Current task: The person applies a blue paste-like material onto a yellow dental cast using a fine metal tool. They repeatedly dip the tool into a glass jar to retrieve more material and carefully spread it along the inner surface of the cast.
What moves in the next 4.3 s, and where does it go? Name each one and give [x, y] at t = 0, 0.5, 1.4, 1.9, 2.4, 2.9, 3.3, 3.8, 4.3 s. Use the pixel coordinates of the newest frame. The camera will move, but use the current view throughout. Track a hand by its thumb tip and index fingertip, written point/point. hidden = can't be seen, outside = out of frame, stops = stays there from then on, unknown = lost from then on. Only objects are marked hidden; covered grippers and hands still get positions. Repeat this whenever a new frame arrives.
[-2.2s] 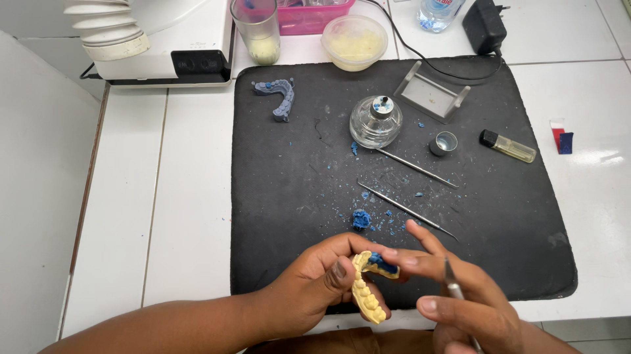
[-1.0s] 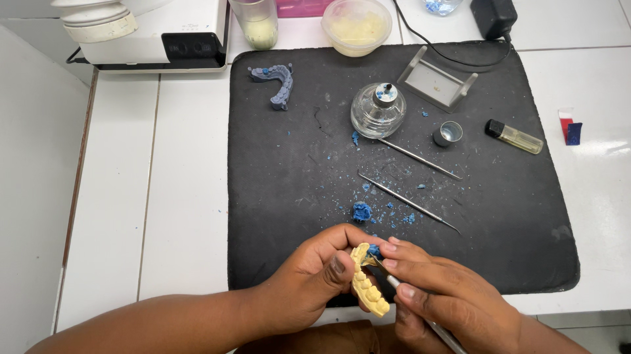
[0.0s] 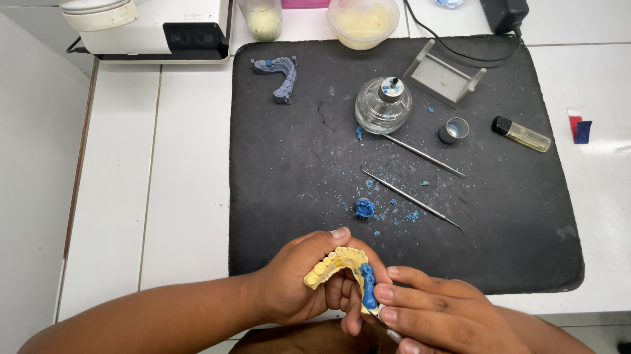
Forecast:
yellow dental cast with blue wax: [345, 258] [345, 253] [341, 254] [355, 274] [362, 276] stops
metal wax carving tool: [397, 338] [402, 319] [422, 307] [417, 306] [404, 296] [409, 298] [404, 293] stops
left hand: [344, 228]/[379, 279] [337, 218]/[380, 269] [313, 226]/[387, 250] [345, 259]/[379, 253] [357, 278]/[386, 249] [361, 291]/[373, 252] [364, 287]/[368, 252] stops
right hand: [402, 341]/[395, 316] [413, 332]/[402, 315] [397, 302]/[408, 283] [399, 310]/[403, 285] [392, 308]/[404, 292] [395, 306]/[416, 298] [390, 309]/[408, 289] [386, 303]/[405, 288] [382, 301]/[401, 284]

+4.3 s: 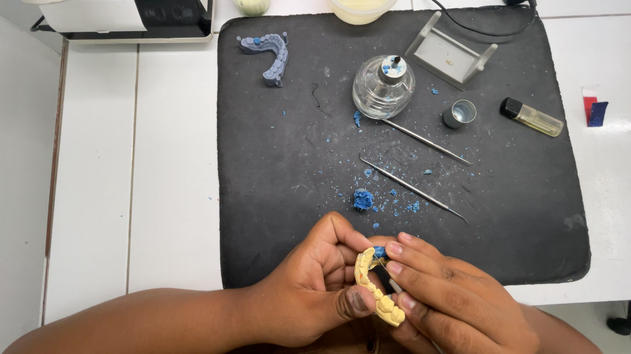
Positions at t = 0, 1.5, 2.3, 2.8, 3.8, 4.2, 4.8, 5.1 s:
yellow dental cast with blue wax: [366, 282] [368, 284] [367, 286] [368, 286] [364, 293] [357, 300] [356, 286] [366, 288]
metal wax carving tool: [405, 297] [406, 300] [406, 301] [406, 300] [436, 321] [454, 308] [460, 325] [427, 314]
left hand: [365, 295]/[369, 255] [365, 293]/[367, 257] [366, 299]/[370, 258] [366, 299]/[368, 259] [363, 307]/[375, 259] [353, 312]/[406, 250] [352, 294]/[392, 221] [363, 303]/[400, 233]
right hand: [383, 308]/[404, 290] [385, 319]/[412, 304] [389, 315]/[410, 298] [387, 317]/[412, 302] [415, 320]/[443, 317] [423, 294]/[436, 284] [427, 312]/[448, 301] [403, 311]/[413, 301]

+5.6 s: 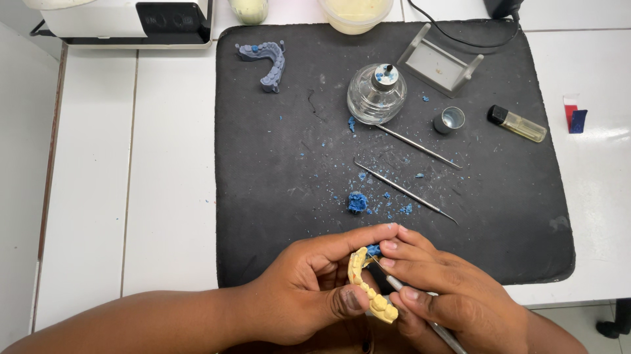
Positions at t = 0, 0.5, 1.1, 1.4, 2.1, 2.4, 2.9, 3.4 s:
metal wax carving tool: [416, 304] [414, 303] [411, 304] [413, 304] [412, 305] [411, 305] [413, 310] [431, 322]
right hand: [394, 304]/[405, 294] [394, 305]/[404, 293] [389, 306]/[403, 294] [392, 307]/[404, 295] [391, 307]/[402, 293] [391, 305]/[398, 293] [393, 309]/[405, 298] [409, 310]/[428, 308]

